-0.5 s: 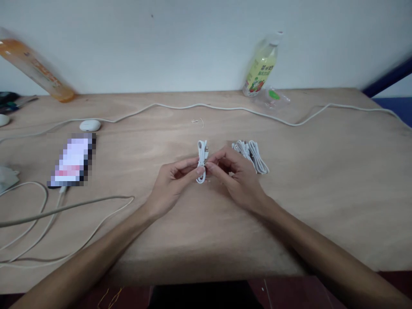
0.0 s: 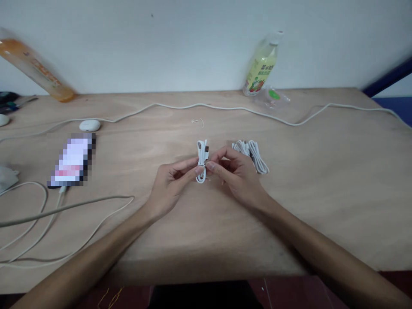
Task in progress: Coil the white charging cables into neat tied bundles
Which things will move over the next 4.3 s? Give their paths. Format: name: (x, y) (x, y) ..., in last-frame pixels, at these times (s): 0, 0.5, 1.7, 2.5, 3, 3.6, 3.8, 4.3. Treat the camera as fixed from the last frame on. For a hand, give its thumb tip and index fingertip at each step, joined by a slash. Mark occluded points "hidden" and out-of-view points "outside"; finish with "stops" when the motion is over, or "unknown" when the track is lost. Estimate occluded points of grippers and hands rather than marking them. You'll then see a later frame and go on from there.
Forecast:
coiled white charging cable: (202, 161) (205, 168) (203, 165) (210, 175) (211, 172) (208, 172) stops
left hand: (210, 168)/(212, 159) (213, 172)/(216, 172) (210, 167)/(217, 166) (214, 177)/(217, 185) (215, 180)/(216, 177) (211, 176)/(209, 167) (211, 176)/(208, 168) (212, 178)/(211, 171)
right hand: (203, 163)/(211, 167) (202, 169)/(217, 168) (201, 164)/(211, 166) (208, 158)/(201, 165) (207, 163)/(211, 173) (214, 160)/(215, 172) (217, 161)/(211, 163) (218, 164)/(211, 161)

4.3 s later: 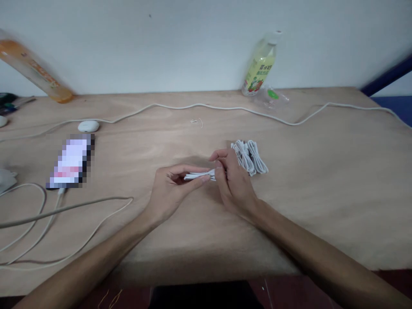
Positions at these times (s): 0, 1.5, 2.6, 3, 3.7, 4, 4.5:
right hand: (217, 164)/(210, 161) (214, 164)/(208, 163) (209, 158)/(206, 166) (211, 155)/(208, 165) (210, 162)/(209, 165) (210, 161)/(210, 165) (213, 170)/(212, 168)

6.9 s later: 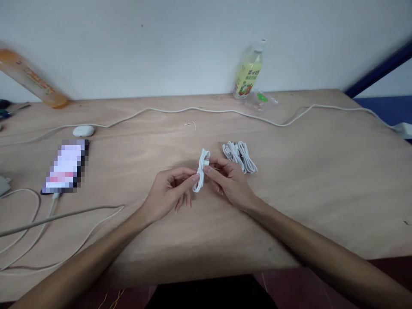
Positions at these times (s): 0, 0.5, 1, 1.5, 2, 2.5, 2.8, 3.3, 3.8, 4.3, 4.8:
coiled white charging cable: (202, 171) (201, 174) (199, 178) (198, 180) (203, 174) (247, 149) (240, 156) (238, 157) (198, 164) (189, 169) (189, 165)
coiled white charging cable: (229, 154) (229, 154) (229, 154) (229, 154) (229, 154) (229, 154) (229, 154) (227, 159) (183, 166) (177, 169) (176, 167)
coiled white charging cable: (237, 156) (237, 156) (237, 156) (237, 156) (237, 156) (237, 156) (237, 156) (234, 161) (191, 169) (185, 172) (184, 170)
coiled white charging cable: (247, 157) (247, 157) (247, 157) (247, 157) (247, 157) (247, 157) (247, 157) (243, 162) (200, 168) (192, 172) (192, 170)
left hand: (205, 178)/(203, 183) (207, 183)/(203, 187) (201, 186)/(204, 191) (197, 186)/(202, 192) (207, 186)/(207, 185) (206, 185)/(209, 184) (206, 185)/(209, 185) (199, 176)/(202, 171) (206, 194)/(193, 148) (194, 192)/(189, 151) (193, 193)/(188, 147)
right hand: (201, 165)/(198, 171) (198, 169)/(197, 172) (194, 174)/(196, 174) (194, 180)/(195, 177) (198, 173)/(205, 172) (241, 143)/(251, 146) (235, 149)/(244, 150) (244, 144)/(240, 151) (209, 159)/(204, 156) (198, 162)/(195, 158) (197, 161)/(192, 151)

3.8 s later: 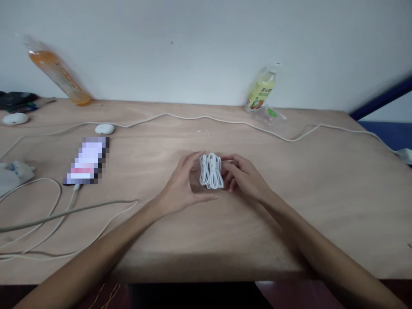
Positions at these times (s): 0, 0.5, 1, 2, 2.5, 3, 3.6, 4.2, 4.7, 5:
coiled white charging cable: (212, 170) (205, 171) (206, 164) (205, 170) (197, 168) (189, 166) (191, 165) (171, 168) (150, 165) (150, 165)
coiled white charging cable: (204, 170) (197, 173) (196, 171) (196, 172) (189, 175) (189, 175) (189, 175) (189, 175) (189, 175) (178, 172)
coiled white charging cable: (211, 173) (203, 176) (203, 174) (202, 177) (195, 178) (195, 178) (195, 178) (195, 178) (195, 178) (186, 175)
coiled white charging cable: (219, 173) (209, 177) (209, 175) (208, 176) (201, 177) (201, 177) (201, 177) (201, 177) (194, 173) (191, 173)
left hand: (219, 198)/(209, 154) (206, 196)/(205, 157) (205, 197)/(205, 153) (199, 173)/(190, 152) (198, 172)/(184, 164) (189, 172)/(186, 172) (192, 170)/(188, 172) (172, 166)/(164, 173) (173, 166)/(167, 171) (181, 171)/(173, 178)
right hand: (221, 166)/(217, 163) (210, 168)/(207, 163) (211, 167)/(205, 157) (209, 169)/(205, 160) (203, 181)/(197, 161) (202, 182)/(197, 161) (204, 179)/(198, 161) (204, 178)/(199, 161) (192, 179)/(192, 160) (189, 172)/(191, 155)

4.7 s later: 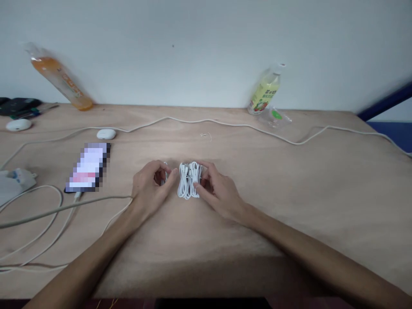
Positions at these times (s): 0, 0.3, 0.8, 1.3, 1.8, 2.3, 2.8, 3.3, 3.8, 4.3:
coiled white charging cable: (182, 180) (182, 179) (179, 175) (155, 174) (165, 176) stops
coiled white charging cable: (189, 181) (189, 181) (188, 180) (166, 177) (174, 179) (168, 176) stops
coiled white charging cable: (196, 179) (194, 178) (194, 179) (173, 177) (185, 181) (181, 180) (185, 180) (185, 180) (186, 179) (160, 171)
left hand: (175, 171)/(169, 177) (183, 176)/(175, 184) (183, 178)/(179, 183) (155, 171)/(149, 178) (169, 171)/(152, 172) (169, 172)/(152, 169) (170, 172)/(153, 171) (168, 170)/(153, 172) (163, 167)/(154, 171) (146, 161)/(148, 168)
right hand: (195, 184)/(194, 165) (191, 177)/(194, 159) (190, 176)/(188, 161) (168, 173)/(166, 163) (181, 170)/(182, 160) (178, 175)/(191, 159) (181, 178)/(190, 162) (183, 177)/(189, 166) (185, 179)/(190, 166) (154, 167)/(166, 157)

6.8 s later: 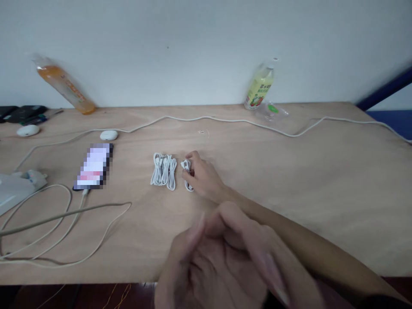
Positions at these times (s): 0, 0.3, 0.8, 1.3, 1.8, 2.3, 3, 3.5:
coiled white charging cable: (187, 174) (195, 178) (209, 177) (209, 171) (205, 172) (209, 175) (206, 170) (208, 171)
left hand: (208, 219)/(264, 285) (217, 205)/(213, 225) (207, 173)/(206, 166) (211, 172)/(213, 167) (214, 174)/(213, 166) (211, 174)/(209, 172) (211, 179)/(212, 167) (213, 180)/(212, 169)
right hand: (185, 171)/(182, 161) (193, 174)/(190, 163) (206, 171)/(207, 163) (212, 168)/(212, 158) (213, 177)/(208, 165) (213, 176)/(206, 171) (211, 180)/(210, 174) (210, 180)/(211, 177)

